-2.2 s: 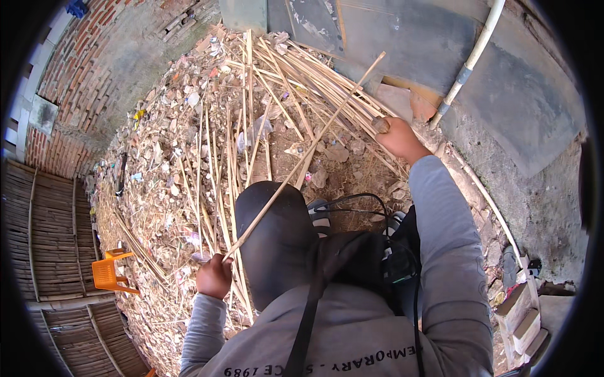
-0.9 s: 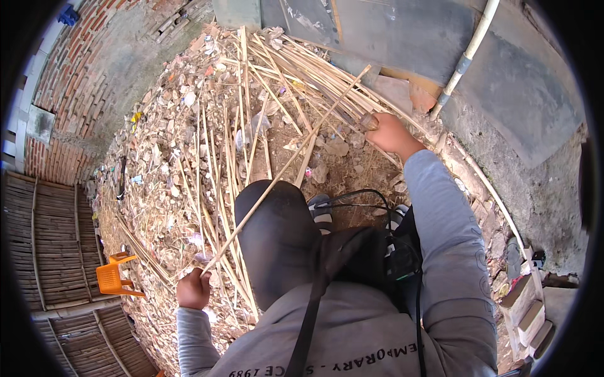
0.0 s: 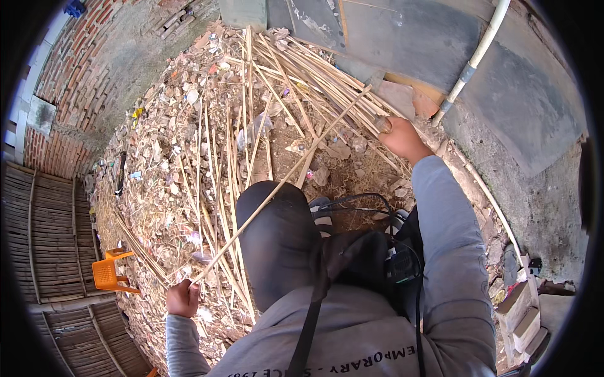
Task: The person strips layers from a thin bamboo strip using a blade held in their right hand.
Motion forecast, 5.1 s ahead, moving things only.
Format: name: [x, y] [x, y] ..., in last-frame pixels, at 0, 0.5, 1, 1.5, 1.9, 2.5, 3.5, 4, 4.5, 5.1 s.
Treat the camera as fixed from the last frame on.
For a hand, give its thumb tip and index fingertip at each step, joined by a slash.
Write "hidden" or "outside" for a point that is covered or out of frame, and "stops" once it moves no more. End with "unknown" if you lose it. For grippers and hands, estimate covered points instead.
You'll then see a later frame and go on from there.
machete with wooden handle: [363, 113] [335, 113] [370, 92] [415, 74] [380, 72] [287, 167] [283, 178] [293, 136] [281, 170] [282, 145]
thin bamboo strip: [281, 185] [270, 183] [293, 183] [286, 167] [285, 154] [294, 153] [311, 155] [309, 150] [310, 145] [295, 137]
left hand: [199, 285]/[191, 293] [191, 282]/[185, 292] [205, 285]/[203, 295] [204, 283]/[208, 297] [218, 275]/[225, 289] [245, 267]/[237, 269] [261, 250]/[248, 260] [261, 249]/[248, 261] [255, 245]/[247, 259] [252, 244]/[247, 258]
right hand: [379, 136]/[379, 126] [376, 138]/[377, 125] [382, 130]/[386, 126] [394, 93]/[390, 96] [370, 104]/[374, 105] [335, 176]/[333, 158] [336, 177]/[331, 165] [343, 160]/[342, 150] [335, 166]/[330, 153] [335, 165]/[333, 156]

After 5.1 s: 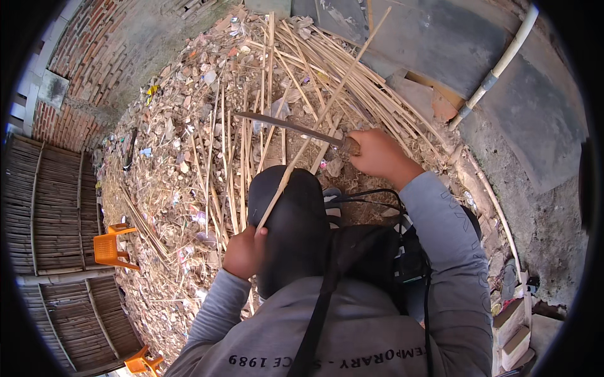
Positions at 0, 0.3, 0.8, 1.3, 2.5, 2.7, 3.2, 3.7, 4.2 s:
machete with wooden handle: [304, 130] [342, 105] [305, 136] [313, 139] [309, 120] [331, 113] [307, 127] [327, 108] [325, 105]
thin bamboo strip: [318, 123] [333, 134] [320, 131] [328, 143] [325, 131] [332, 140] [321, 131] [333, 131] [332, 124]
right hand: [356, 157]/[354, 147] [374, 140]/[374, 130] [359, 155]/[357, 143] [363, 162]/[363, 154] [354, 155]/[356, 146] [361, 147]/[369, 139] [356, 155]/[354, 143] [364, 147]/[367, 137] [365, 144]/[366, 137]

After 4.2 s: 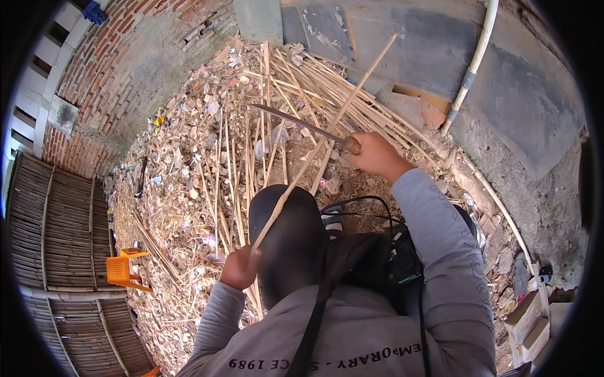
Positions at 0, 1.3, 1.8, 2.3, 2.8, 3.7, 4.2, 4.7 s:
machete with wooden handle: [311, 127] [303, 149] [344, 118] [374, 104] [291, 167] [288, 177] [300, 148] [289, 181]
thin bamboo strip: [320, 144] [316, 157] [315, 156] [324, 178] [305, 147] [320, 156] stops
left hand: [259, 249]/[251, 260] [250, 262]/[244, 273] [247, 263]/[243, 274] [247, 281]/[243, 286] [249, 260]/[248, 274] [258, 255]/[250, 265] [258, 254]/[250, 265] [262, 260]/[251, 268]
right hand: [351, 158]/[352, 152] [354, 165]/[353, 157] [367, 148]/[369, 139] [373, 127]/[381, 119] [341, 179]/[340, 166] [339, 181]/[339, 171] [345, 169]/[345, 159] [345, 180]/[344, 172]

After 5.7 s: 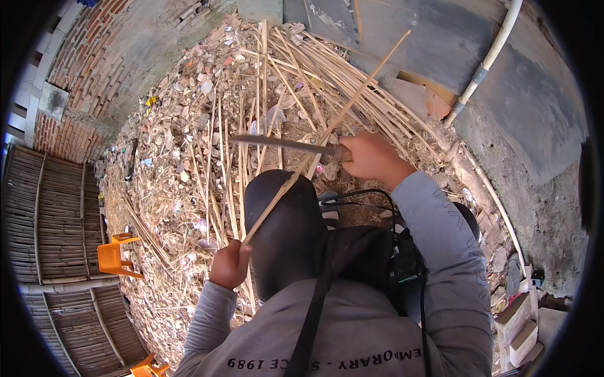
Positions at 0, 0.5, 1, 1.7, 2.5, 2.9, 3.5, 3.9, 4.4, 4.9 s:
machete with wooden handle: [294, 145] [315, 129] [363, 110] [396, 82] [393, 78] [408, 117] [412, 133] [398, 132] [382, 142] [363, 148]
thin bamboo strip: [323, 139] [326, 137] [314, 131] [300, 122] [253, 125] [197, 157] stops
thin bamboo strip: hidden hidden hidden hidden hidden hidden [353, 96] [336, 95] [330, 98] [313, 93]
left hand: [249, 245]/[240, 255] [248, 245]/[240, 256] [242, 246]/[244, 261] [228, 239]/[220, 248] [205, 230]/[201, 236] [226, 241]/[221, 237] [307, 154]/[302, 146] [305, 153]/[300, 149] [308, 157]/[303, 152] [318, 142]/[308, 143]
right hand: [350, 163]/[351, 149] [358, 154]/[358, 142] [378, 134]/[382, 125] [394, 110]/[398, 102] [396, 113]/[399, 101] [426, 137]/[430, 128] [422, 146]/[428, 144] [419, 146]/[422, 144] [402, 151]/[405, 147] [390, 158]/[391, 153]

